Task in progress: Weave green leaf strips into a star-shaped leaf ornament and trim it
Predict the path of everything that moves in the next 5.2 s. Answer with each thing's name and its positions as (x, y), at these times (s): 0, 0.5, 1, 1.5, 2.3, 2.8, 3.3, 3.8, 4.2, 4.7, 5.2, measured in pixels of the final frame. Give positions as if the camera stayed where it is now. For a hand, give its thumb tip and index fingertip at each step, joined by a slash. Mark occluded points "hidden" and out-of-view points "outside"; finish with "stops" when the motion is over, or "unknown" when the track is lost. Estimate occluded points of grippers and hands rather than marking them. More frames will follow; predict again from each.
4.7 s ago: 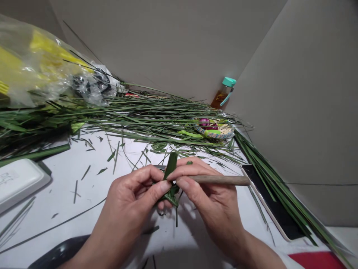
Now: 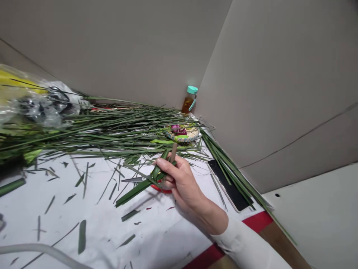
woven green leaf ornament: (149, 181) (142, 179) (127, 195) (103, 175) (119, 186) (132, 193) (130, 188) (134, 185) (133, 189) (129, 191) (126, 192)
wooden-handled awl: (172, 158) (177, 161) (183, 213) (161, 202) (155, 170) (161, 176) (164, 173) (164, 171) (162, 176) (160, 179) (159, 179)
right hand: (154, 159)/(160, 167) (158, 159)/(159, 161) (156, 185)/(153, 185) (130, 180)/(128, 178) (131, 173)/(134, 175) (136, 176)/(139, 182) (141, 170)/(149, 182) (145, 164)/(159, 179) (141, 174)/(149, 184) (135, 180)/(140, 180) (136, 179)/(147, 185)

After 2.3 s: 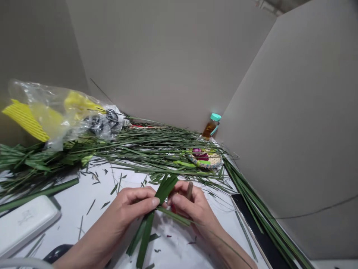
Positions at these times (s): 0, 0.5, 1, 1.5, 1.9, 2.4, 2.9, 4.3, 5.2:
woven green leaf ornament: (156, 205) (166, 214) (167, 209) (167, 206) (166, 210) (163, 212) (162, 213) (166, 219) (153, 209)
wooden-handled awl: (188, 196) (194, 204) (196, 201) (195, 199) (192, 204) (190, 206) (190, 206) (191, 206) (189, 209)
left hand: (159, 195)/(156, 197) (170, 210)/(170, 213) (160, 186)/(169, 195) (172, 206)/(169, 205) (168, 204)/(167, 200) (171, 205)/(164, 204) (171, 204)/(161, 204) (171, 211)/(168, 207) (161, 199)/(154, 199)
right hand: (169, 194)/(167, 195) (172, 198)/(172, 205) (177, 193)/(181, 207) (178, 187)/(189, 206) (175, 197)/(179, 208) (169, 202)/(171, 202) (171, 201)/(178, 209) (172, 199)/(179, 212) (172, 208)/(176, 206)

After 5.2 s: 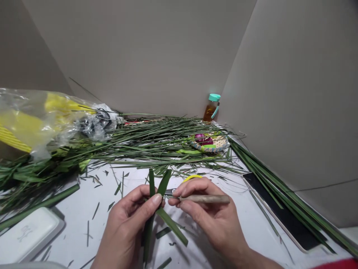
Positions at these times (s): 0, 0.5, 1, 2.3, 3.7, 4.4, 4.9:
wooden-handled awl: (197, 199) (200, 200) (201, 193) (201, 196) (199, 201) (191, 205) (184, 225)
left hand: (164, 192)/(157, 193) (165, 196)/(159, 196) (166, 195)/(160, 189) (166, 193)/(160, 191) (167, 192)/(162, 199) (164, 194)/(159, 195) (161, 195)/(157, 194)
right hand: (177, 200)/(181, 198) (180, 201)/(183, 198) (185, 195)/(187, 192) (185, 198)/(185, 197) (183, 203)/(181, 203) (176, 205)/(174, 208) (176, 219)/(162, 219)

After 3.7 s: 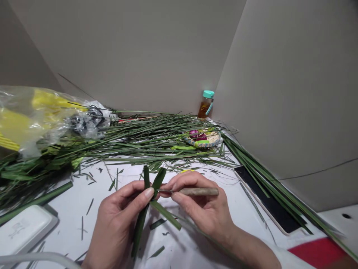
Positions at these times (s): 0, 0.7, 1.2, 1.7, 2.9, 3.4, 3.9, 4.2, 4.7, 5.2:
woven green leaf ornament: (152, 199) (152, 197) (151, 199) (146, 199) (145, 203) (147, 203) (148, 202) (148, 202) (151, 200) (150, 203)
wooden-handled awl: (187, 191) (181, 196) (174, 214) (161, 225) (158, 236) (156, 237) (153, 238) (152, 240) (175, 189) (171, 221)
left hand: (158, 185)/(153, 191) (156, 187)/(152, 189) (154, 189)/(150, 188) (151, 179)/(151, 190) (152, 182)/(152, 192) (151, 181)/(151, 189) (150, 183)/(152, 190) (152, 184)/(151, 191) (154, 187)/(153, 194) (154, 190)/(152, 191)
right hand: (172, 194)/(170, 193) (167, 196)/(164, 199) (167, 210)/(152, 210) (165, 215)/(144, 208) (151, 220)/(140, 212) (155, 218)/(143, 218) (152, 219)/(145, 217) (151, 221)/(144, 221) (161, 190)/(161, 195) (159, 209)/(147, 210)

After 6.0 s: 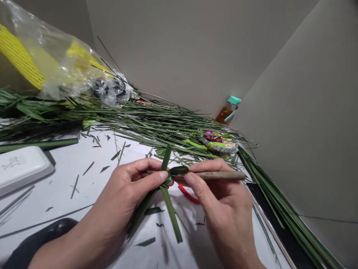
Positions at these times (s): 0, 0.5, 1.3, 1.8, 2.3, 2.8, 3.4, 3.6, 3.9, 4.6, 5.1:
woven green leaf ornament: (165, 182) (165, 183) (166, 185) (165, 183) (164, 183) (164, 183) (163, 183) (162, 183) (163, 183) (161, 184) (153, 187)
wooden-handled awl: (207, 176) (211, 172) (213, 175) (211, 173) (210, 173) (208, 173) (206, 174) (204, 175) (204, 173) (191, 194) (165, 236)
left hand: (175, 176)/(167, 173) (174, 174)/(166, 176) (174, 176)/(170, 178) (173, 178)/(168, 176) (172, 177)/(167, 175) (173, 176)/(169, 178) (172, 178)/(168, 173) (170, 182)/(167, 176) (169, 179)/(167, 174) (167, 176)/(161, 172) (166, 178)/(161, 172)
right hand: (187, 171)/(187, 175) (196, 167)/(196, 171) (193, 172)/(194, 174) (192, 171)/(194, 173) (190, 171)/(190, 174) (189, 169)/(191, 173) (186, 171)/(187, 175) (184, 172)/(185, 176) (186, 171)/(186, 176) (176, 189)/(169, 186) (166, 208)/(145, 200)

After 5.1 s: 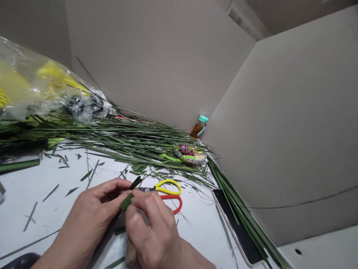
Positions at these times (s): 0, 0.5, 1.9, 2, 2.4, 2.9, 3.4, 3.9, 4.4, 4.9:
woven green leaf ornament: (125, 203) (124, 205) (139, 211) (140, 211) (144, 216) (148, 211) (147, 213) (140, 205) (133, 198) (136, 203)
wooden-handled awl: (133, 245) (121, 247) (171, 184) (172, 184) (172, 189) (179, 189) (178, 190) (186, 189) (170, 196) (175, 200)
left hand: (139, 194)/(134, 189) (137, 196)/(132, 197) (149, 199)/(144, 206) (149, 197)/(143, 205) (152, 201)/(148, 210) (151, 201)/(147, 203) (150, 202)/(147, 203) (147, 192)/(140, 195) (143, 195)/(136, 187) (144, 195)/(139, 195)
right hand: (135, 220)/(116, 215) (129, 222)/(115, 220) (148, 185)/(152, 193) (153, 182)/(155, 189) (144, 192)/(154, 195) (156, 180)/(165, 192) (156, 182)/(166, 194) (193, 169)/(174, 178) (148, 196)/(150, 196) (153, 196)/(149, 198)

